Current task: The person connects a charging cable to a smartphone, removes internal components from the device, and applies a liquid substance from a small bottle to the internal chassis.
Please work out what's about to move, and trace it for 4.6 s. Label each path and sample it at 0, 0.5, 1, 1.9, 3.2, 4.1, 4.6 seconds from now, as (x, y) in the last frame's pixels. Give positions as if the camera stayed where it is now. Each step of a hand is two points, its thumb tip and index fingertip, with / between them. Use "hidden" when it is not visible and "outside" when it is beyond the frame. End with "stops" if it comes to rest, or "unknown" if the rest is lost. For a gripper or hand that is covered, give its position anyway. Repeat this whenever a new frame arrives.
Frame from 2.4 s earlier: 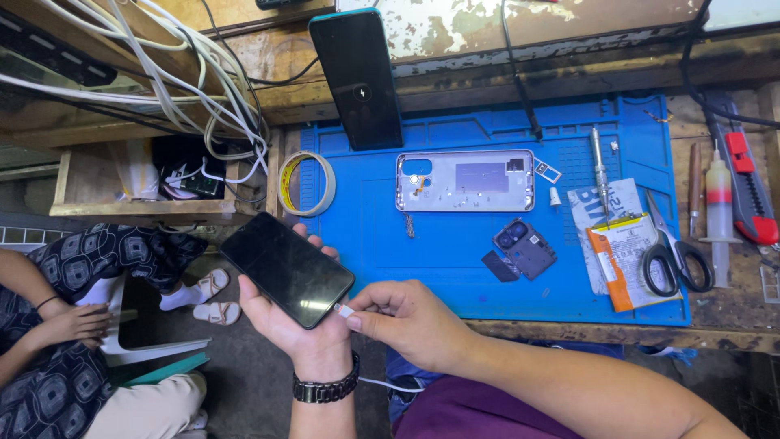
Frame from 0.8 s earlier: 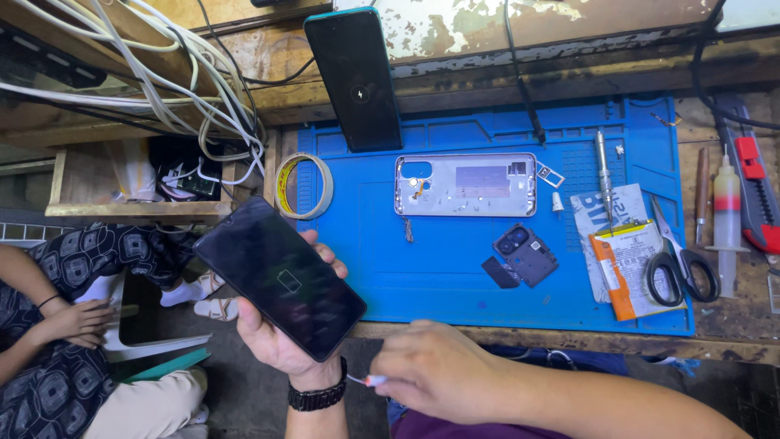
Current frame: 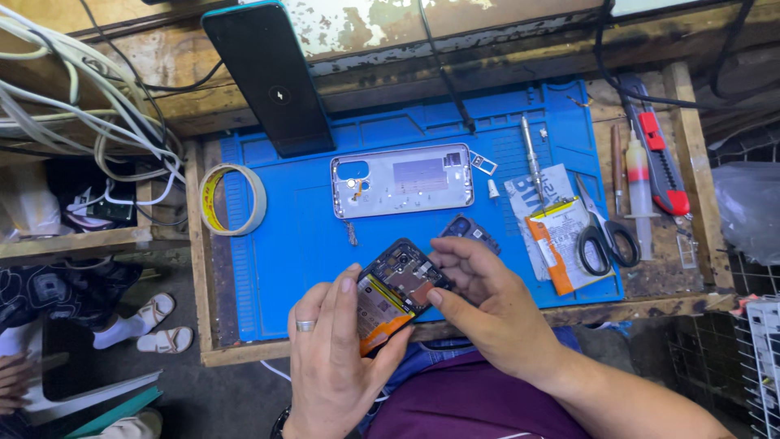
left hand: (402, 330)/(346, 277) (399, 323)/(348, 277) (394, 312)/(338, 254) (378, 316)/(353, 274) (378, 326)/(358, 293) (382, 321)/(359, 287) (381, 318)/(354, 280)
right hand: (436, 298)/(433, 248) (423, 314)/(417, 292) (402, 295)/(395, 276) (403, 301)/(404, 291) (417, 303)/(419, 293) (405, 309)/(390, 282) (406, 314)/(394, 291)

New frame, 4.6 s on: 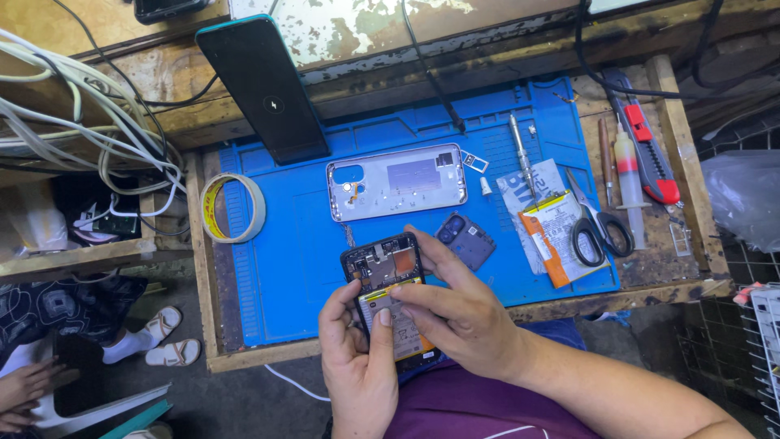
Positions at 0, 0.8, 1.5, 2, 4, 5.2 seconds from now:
black smartphone with open back: (392, 302) (393, 307) (395, 312) (392, 316) (380, 302) (386, 332)
left hand: (384, 317)/(356, 281) (383, 301)/(355, 286) (385, 318)/(361, 302) (389, 318)/(360, 302) (372, 289)/(348, 275) (379, 315)/(350, 296)
right hand: (407, 311)/(395, 289) (420, 311)/(401, 296) (406, 305)/(413, 240) (402, 304)/(401, 244) unknown

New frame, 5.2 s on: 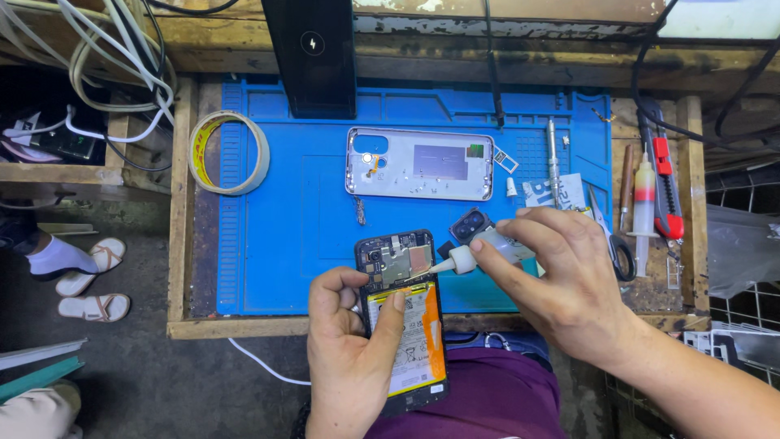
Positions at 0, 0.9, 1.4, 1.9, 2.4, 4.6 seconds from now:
black smartphone with open back: (402, 320) (403, 318) (402, 318) (394, 318) (388, 311) hidden
small translucent squeeze bottle: (494, 250) (492, 250) (491, 249) (595, 134) outside outside
left hand: (397, 301)/(366, 276) (397, 297)/(369, 274) (397, 297)/(367, 275) (389, 301)/(355, 278) (382, 298)/(345, 279) unknown
right hand: (505, 274)/(476, 245) (507, 276)/(474, 249) (507, 274)/(474, 249) (576, 167)/(617, 116) outside unknown

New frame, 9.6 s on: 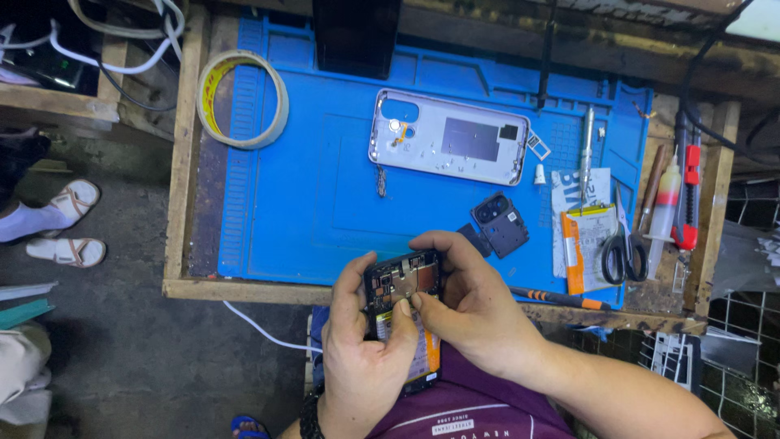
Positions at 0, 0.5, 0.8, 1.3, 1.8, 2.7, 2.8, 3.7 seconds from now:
right hand: (417, 303)/(410, 248) (417, 301)/(411, 248) (418, 301)/(411, 245) (421, 304)/(410, 246) (417, 300)/(412, 245) (415, 302)/(408, 247) (414, 301)/(409, 246) (437, 303)/(418, 252)

